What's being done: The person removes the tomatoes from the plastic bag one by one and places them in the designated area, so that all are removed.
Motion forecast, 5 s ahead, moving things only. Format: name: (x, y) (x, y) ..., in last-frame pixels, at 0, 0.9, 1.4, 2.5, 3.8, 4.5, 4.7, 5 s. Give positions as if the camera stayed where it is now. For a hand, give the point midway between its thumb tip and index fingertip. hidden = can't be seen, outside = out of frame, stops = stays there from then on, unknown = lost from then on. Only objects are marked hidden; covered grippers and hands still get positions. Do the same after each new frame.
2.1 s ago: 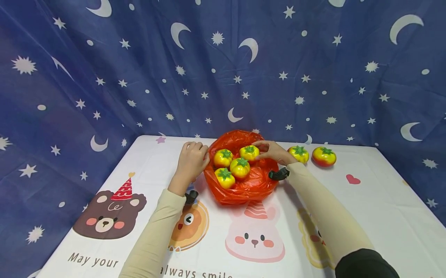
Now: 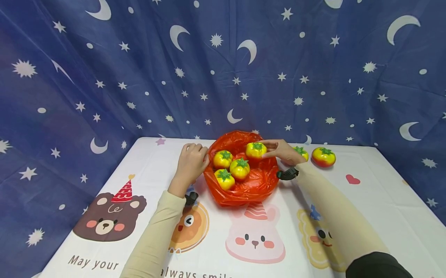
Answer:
yellow-red tomato: (256, 151) (263, 145) (275, 143) (312, 146) (354, 151) (358, 160) (358, 163) (358, 166)
right hand: (259, 149) (267, 144) (279, 141) (317, 144) (359, 151) (362, 159) (364, 162) (365, 165)

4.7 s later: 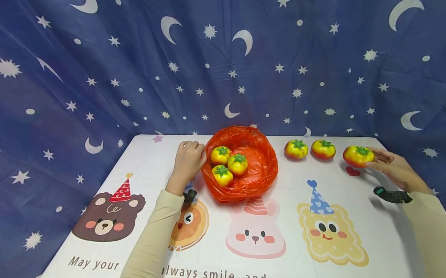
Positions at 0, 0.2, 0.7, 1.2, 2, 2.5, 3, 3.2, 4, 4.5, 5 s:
yellow-red tomato: (358, 156) (358, 158) (358, 162) (360, 164) (361, 165) (360, 164) stops
right hand: (364, 155) (365, 158) (363, 161) (367, 163) (365, 163) (367, 162) (369, 160) (370, 159) (375, 144) (348, 135) (310, 131)

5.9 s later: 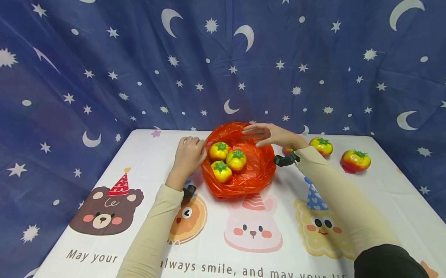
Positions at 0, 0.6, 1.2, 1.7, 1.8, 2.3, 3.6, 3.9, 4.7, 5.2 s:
yellow-red tomato: (236, 160) (236, 160) (236, 160) (237, 160) (236, 160) (236, 160) (240, 157) (244, 154) (263, 147) (277, 147)
right hand: (248, 138) (240, 146) (238, 152) (237, 155) (237, 155) (237, 156) (240, 154) (246, 151) (264, 145) (279, 145)

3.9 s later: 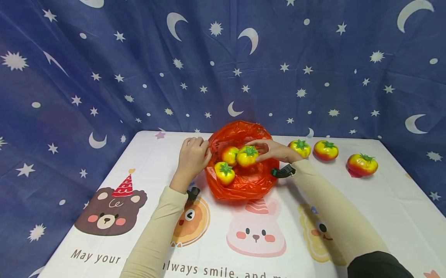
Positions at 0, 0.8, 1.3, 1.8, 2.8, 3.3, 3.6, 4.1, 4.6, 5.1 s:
yellow-red tomato: (247, 156) (266, 149) (281, 150) (298, 151) (337, 156) (360, 165) (368, 173) (375, 180) (376, 183) (379, 186)
right hand: (249, 153) (268, 147) (283, 147) (300, 147) (343, 154) (367, 164) (375, 171) (380, 176) (380, 180) (384, 182)

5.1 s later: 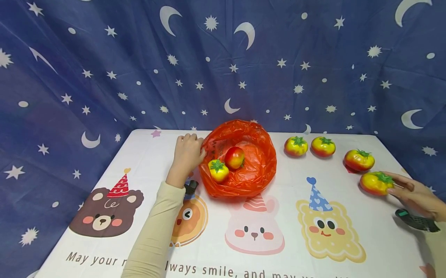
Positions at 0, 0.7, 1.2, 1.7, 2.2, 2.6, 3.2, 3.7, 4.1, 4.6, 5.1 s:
right hand: (380, 178) (383, 179) (387, 177) (392, 175) (393, 165) (379, 155) (343, 145) (311, 140) (287, 139) (259, 138) (238, 144)

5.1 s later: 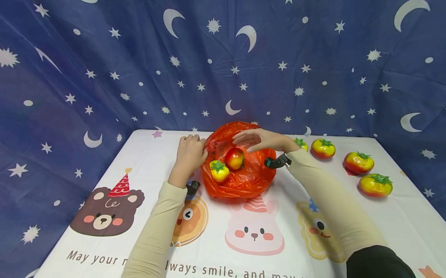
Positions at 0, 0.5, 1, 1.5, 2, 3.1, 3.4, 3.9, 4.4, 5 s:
yellow-red tomato: (234, 158) (234, 158) (234, 158) (232, 157) (231, 155) (227, 154) (227, 154) (226, 154) (225, 153) (230, 148)
right hand: (239, 145) (236, 148) (238, 154) (235, 153) (234, 151) (230, 151) (229, 153) (226, 152) (226, 152) (231, 148)

